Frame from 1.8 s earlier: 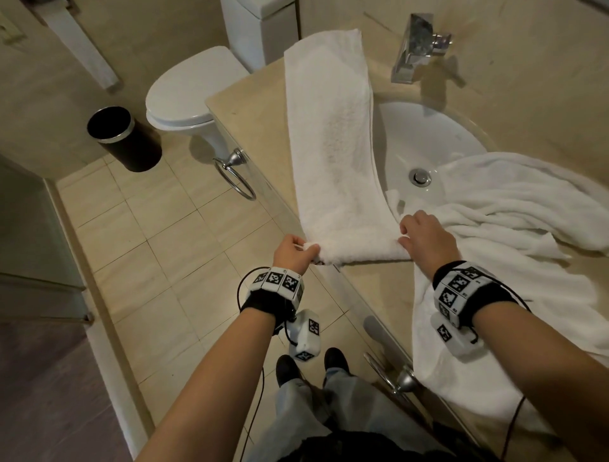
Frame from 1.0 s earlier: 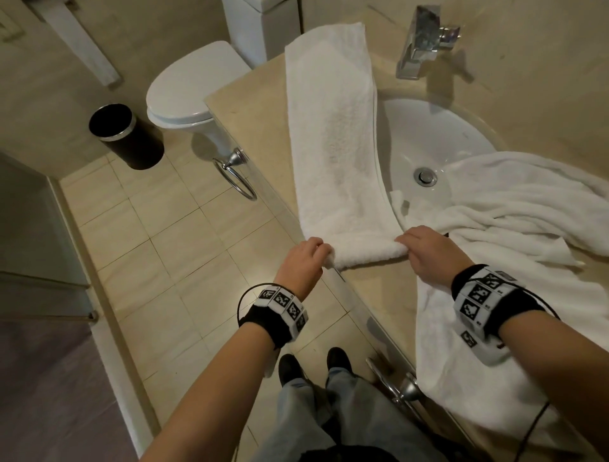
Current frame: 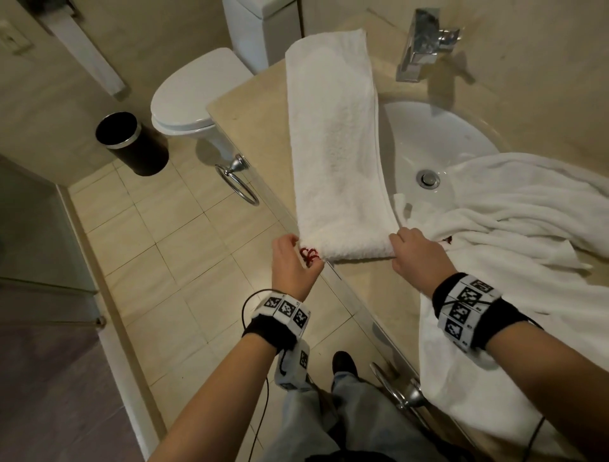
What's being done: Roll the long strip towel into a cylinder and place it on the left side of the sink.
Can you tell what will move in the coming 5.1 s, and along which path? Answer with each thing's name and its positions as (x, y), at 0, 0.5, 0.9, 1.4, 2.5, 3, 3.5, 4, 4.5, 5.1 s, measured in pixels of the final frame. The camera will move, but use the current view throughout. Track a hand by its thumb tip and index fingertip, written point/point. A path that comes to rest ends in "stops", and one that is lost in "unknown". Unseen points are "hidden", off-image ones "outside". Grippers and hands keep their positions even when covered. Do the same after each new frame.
left hand: (318, 256)/(298, 239) (313, 260)/(307, 260) (311, 268)/(311, 258) (320, 286)/(324, 245) (306, 231)/(289, 225) (324, 255)/(329, 227) (308, 269)/(320, 259) (326, 244)/(330, 225) (301, 238)/(297, 228) (296, 221)/(291, 225)
right hand: (415, 288)/(406, 269) (408, 257)/(398, 247) (421, 270)/(404, 257) (421, 271)/(404, 259) (401, 256)/(385, 241) (384, 233)/(376, 225) (388, 281)/(375, 265) (367, 256)/(364, 235) (373, 233)/(379, 221) (345, 254)/(336, 235)

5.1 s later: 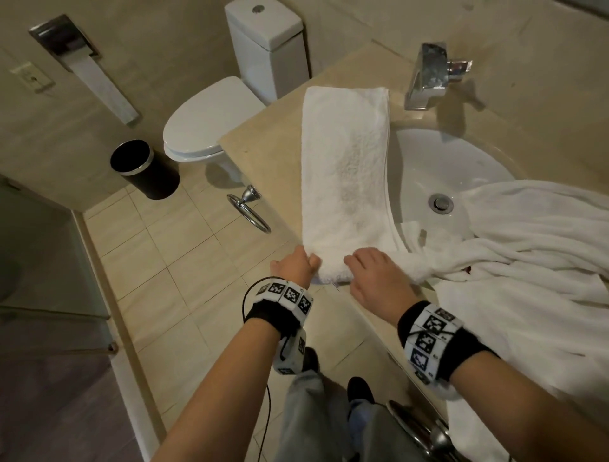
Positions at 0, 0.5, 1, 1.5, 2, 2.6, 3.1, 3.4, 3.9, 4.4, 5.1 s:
white folded hand towel: (347, 192) (334, 182) (335, 176) (331, 186) (331, 183) (328, 194) (325, 189) (324, 187) (328, 185) (330, 189) (324, 205)
left hand: (311, 255)/(306, 259) (320, 282)/(318, 243) (318, 253)/(310, 229) (300, 261)/(285, 244) (307, 274)/(313, 247) (304, 258)/(315, 232) (296, 285)/(304, 259) (304, 254)/(312, 225) (300, 262)/(307, 240) (318, 242)/(320, 219) (307, 253)/(317, 235)
right hand: (362, 290)/(353, 270) (351, 262)/(344, 248) (352, 251)/(345, 230) (337, 261)/(327, 236) (338, 252)/(332, 233) (362, 288)/(348, 259) (337, 255)/(338, 238) (373, 272)/(353, 236) (349, 246)/(344, 224) (352, 251)/(346, 220) (338, 264)/(339, 243)

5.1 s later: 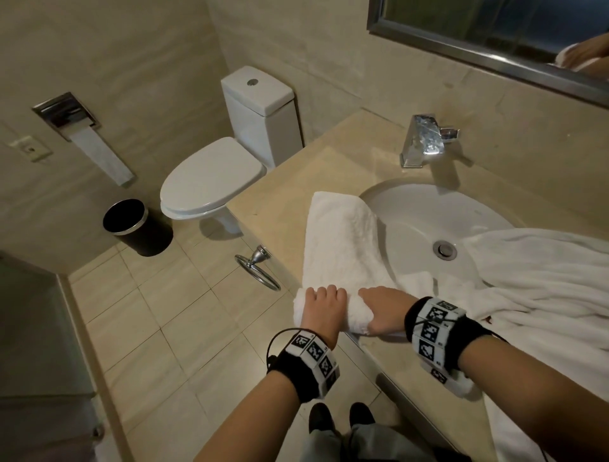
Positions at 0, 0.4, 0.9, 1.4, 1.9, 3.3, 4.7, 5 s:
white folded hand towel: (343, 267) (343, 262) (344, 255) (346, 253) (342, 281) (346, 292) (345, 293) (355, 291)
left hand: (330, 317)/(338, 297) (342, 312)/(341, 281) (335, 290)/(340, 273) (332, 294)/(338, 266) (328, 323)/(314, 274) (319, 333)/(324, 282) (321, 348)/(325, 317) (323, 313)/(323, 285)
right hand: (364, 328)/(361, 304) (366, 322)/(362, 288) (365, 307)/(360, 270) (369, 300)/(362, 270) (369, 324)/(362, 299) (356, 334)/(350, 305) (362, 333)/(348, 297) (400, 278)/(394, 279)

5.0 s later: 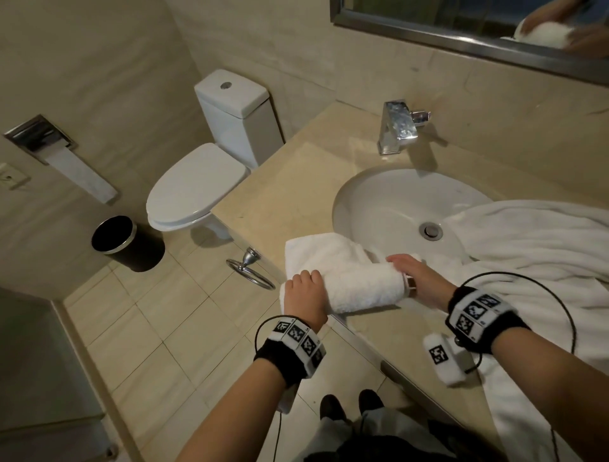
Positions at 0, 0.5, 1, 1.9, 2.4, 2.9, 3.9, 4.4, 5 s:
white folded hand towel: (344, 281) (331, 279) (329, 277) (323, 282) (318, 280) (310, 271) (301, 249) (300, 250) (292, 226)
left hand: (316, 306)/(314, 278) (333, 315)/(341, 273) (337, 314)/(334, 272) (325, 317)/(311, 278) (292, 314)/(273, 276) (289, 297)/(266, 278) (286, 275)/(277, 244) (265, 287)/(258, 290) (257, 231)/(259, 228)
right hand: (386, 262)/(381, 264) (364, 308)/(369, 258) (380, 283)/(387, 279) (375, 296)/(341, 277) (352, 281)/(339, 267) (343, 295)/(336, 266) (320, 257)/(294, 222) (310, 263)/(304, 233) (308, 253)/(299, 216)

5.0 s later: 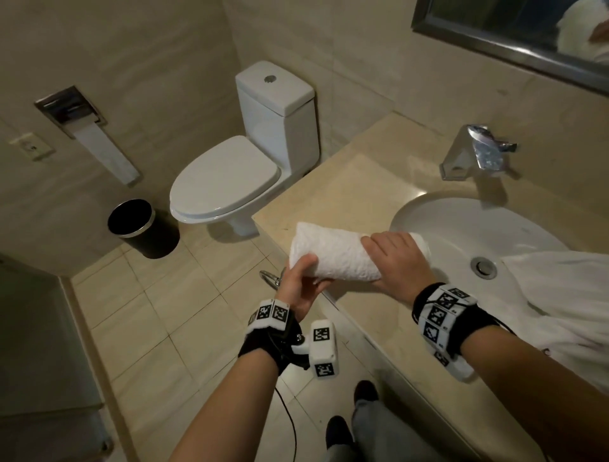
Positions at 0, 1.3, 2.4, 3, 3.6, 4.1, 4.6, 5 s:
white folded hand towel: (354, 254) (334, 234) (325, 221) (326, 223) (324, 222) (318, 209) (323, 196) (318, 202)
left hand: (320, 257)/(313, 249) (360, 252)/(359, 211) (288, 227)/(277, 224) (281, 233)/(277, 227) (292, 250)/(285, 221) (279, 216)/(277, 217) (308, 213)/(299, 182) (311, 222)/(298, 189)
right hand: (366, 285)/(364, 244) (375, 214)/(377, 203) (376, 220)/(379, 219) (376, 228)/(370, 222) (373, 244)/(358, 206) (352, 202)/(347, 196) (348, 182)/(351, 163) (347, 221)/(339, 181)

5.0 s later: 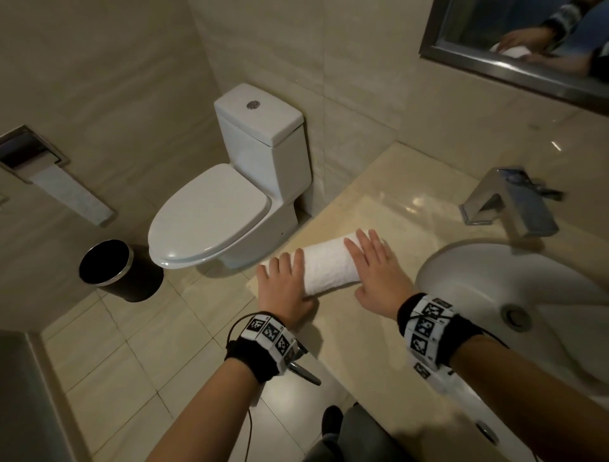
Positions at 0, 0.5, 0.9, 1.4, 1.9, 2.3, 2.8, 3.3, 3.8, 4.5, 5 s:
white folded hand towel: (325, 266) (328, 271) (331, 275) (339, 280) (341, 283) (334, 286) (326, 275) (337, 251) (350, 229) (357, 234) (357, 234)
left hand: (320, 292)/(300, 251) (308, 305)/(298, 255) (292, 317)/(302, 262) (299, 311)/(309, 267) (318, 323)/(311, 277) (303, 326)/(270, 304) (281, 292)/(283, 305) (307, 281)/(305, 289) (343, 263)/(334, 271) (381, 288)/(379, 299) (497, 322)/(504, 333)
right hand: (363, 288)/(349, 240) (382, 262)/(381, 258) (382, 265)/(380, 260) (374, 237)/(384, 242) (393, 242)/(391, 252) (378, 245)/(388, 247) (364, 237)/(368, 225) (378, 225)/(393, 209) (417, 261)/(411, 262) (455, 294)/(445, 295) (558, 390)/(556, 386)

